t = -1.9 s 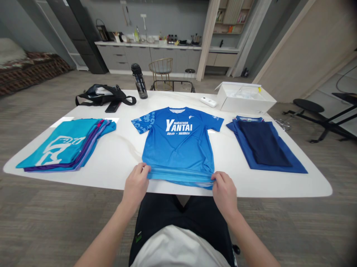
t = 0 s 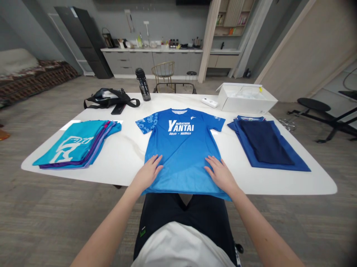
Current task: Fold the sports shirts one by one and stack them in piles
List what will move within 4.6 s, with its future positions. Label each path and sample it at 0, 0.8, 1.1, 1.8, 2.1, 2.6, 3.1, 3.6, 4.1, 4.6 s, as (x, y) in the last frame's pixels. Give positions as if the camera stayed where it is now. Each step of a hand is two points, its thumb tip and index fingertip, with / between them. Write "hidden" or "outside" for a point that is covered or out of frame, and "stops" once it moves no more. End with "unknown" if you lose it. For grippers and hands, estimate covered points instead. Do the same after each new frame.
blue Yantai Marathon sports shirt: (182, 148) (182, 150) (183, 150) (181, 147) (180, 146) (181, 142) (181, 140) (179, 145) stops
left hand: (161, 166)/(162, 157) (166, 136)/(162, 129) (164, 120)/(159, 116) unknown
right hand: (207, 167)/(206, 159) (198, 133)/(200, 128) (199, 118)/(202, 116) unknown

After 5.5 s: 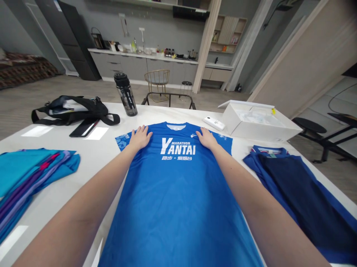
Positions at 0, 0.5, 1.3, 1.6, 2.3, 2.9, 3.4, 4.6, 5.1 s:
blue Yantai Marathon sports shirt: (177, 185) (175, 183) (179, 195) (179, 203) (180, 213) (182, 212) (183, 212) (187, 190) (178, 186)
left hand: (151, 133)/(148, 127) (158, 132)/(154, 125) (172, 182)/(166, 167) (172, 221)/(169, 196) outside/(166, 233) outside/(138, 263) (165, 265)/(164, 229) (190, 145)/(191, 141) (211, 134)/(214, 131)
right hand: (197, 132)/(201, 128) (190, 131)/(194, 125) (192, 186)/(196, 170) (200, 221)/(200, 196) outside/(210, 241) outside outside/(214, 235) (226, 145)/(227, 141) (230, 143)/(232, 145)

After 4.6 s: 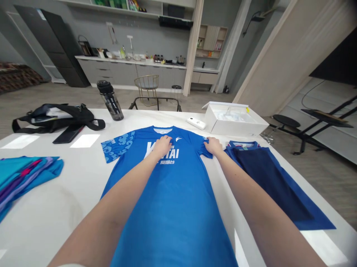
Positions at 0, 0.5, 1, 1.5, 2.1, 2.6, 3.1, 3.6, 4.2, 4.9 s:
blue Yantai Marathon sports shirt: (170, 185) (163, 182) (164, 177) (152, 181) (156, 182) (153, 185) (151, 198) (150, 206) (141, 214) (137, 217)
left hand: (171, 143)/(173, 139) (193, 132)/(195, 129) (190, 127)/(192, 128) (153, 122)/(158, 129) (152, 137)/(152, 138) (146, 137)/(147, 132) (165, 167)/(172, 164) (179, 193)/(183, 183) (178, 182)/(172, 169) (170, 207)/(170, 179)
right hand: (205, 141)/(207, 138) (209, 139)/(212, 141) (197, 127)/(202, 129) (150, 123)/(151, 124) (173, 133)/(173, 131) (169, 134)/(169, 130) (171, 175)/(172, 170) (195, 222)/(193, 206) outside/(179, 245) outside

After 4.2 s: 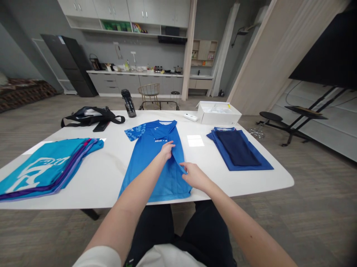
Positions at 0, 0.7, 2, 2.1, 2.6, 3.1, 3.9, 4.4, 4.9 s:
left hand: (177, 145)/(173, 141) (173, 156)/(172, 145) (174, 155)/(172, 150) (174, 156)/(172, 150) (169, 154)/(169, 149) (158, 128)/(157, 126) (154, 126)/(153, 126) (151, 121)/(151, 121) (169, 144)/(171, 140)
right hand: (185, 175)/(178, 164) (166, 198)/(158, 193) (194, 195)/(188, 188) (194, 196)/(188, 188) (186, 196)/(184, 195) (184, 196)/(179, 191) (170, 150)/(169, 150) (165, 134)/(166, 133) (172, 153)/(171, 150)

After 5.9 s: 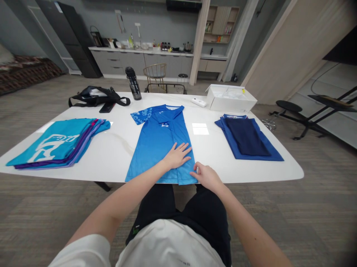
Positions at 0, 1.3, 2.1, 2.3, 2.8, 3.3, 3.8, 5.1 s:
left hand: (190, 158)/(192, 149) (175, 132)/(176, 129) (169, 133)/(172, 128) (176, 138)/(179, 132) (186, 149)/(185, 141) (170, 127)/(172, 125) (161, 111)/(159, 111) (136, 112)/(134, 113)
right hand: (192, 173)/(195, 171) (180, 176)/(182, 180) (164, 176)/(170, 180) (171, 173)/(174, 177) (177, 170)/(177, 173) (172, 121)/(171, 122) (177, 109)/(177, 109) (148, 110)/(146, 107)

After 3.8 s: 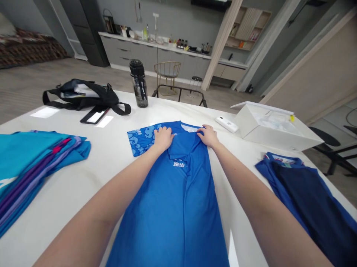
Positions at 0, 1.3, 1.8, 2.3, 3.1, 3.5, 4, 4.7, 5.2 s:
blue Yantai Marathon sports shirt: (174, 189) (173, 186) (171, 186) (183, 190) (182, 183) (186, 179) (186, 182) (188, 213) (189, 219)
left hand: (174, 134)/(171, 134) (135, 132)/(133, 131) (145, 121)/(144, 123) (201, 117)/(200, 119) (173, 131)/(173, 130) (183, 124)/(181, 122) (186, 134)/(188, 129) (179, 199)/(175, 188) (163, 236)/(164, 223)
right hand: (198, 133)/(197, 131) (154, 130)/(151, 125) (155, 124)/(151, 123) (194, 117)/(193, 126) (197, 136)/(196, 132) (208, 132)/(205, 128) (197, 138)/(197, 135) (180, 180)/(180, 174) (170, 201)/(172, 194)

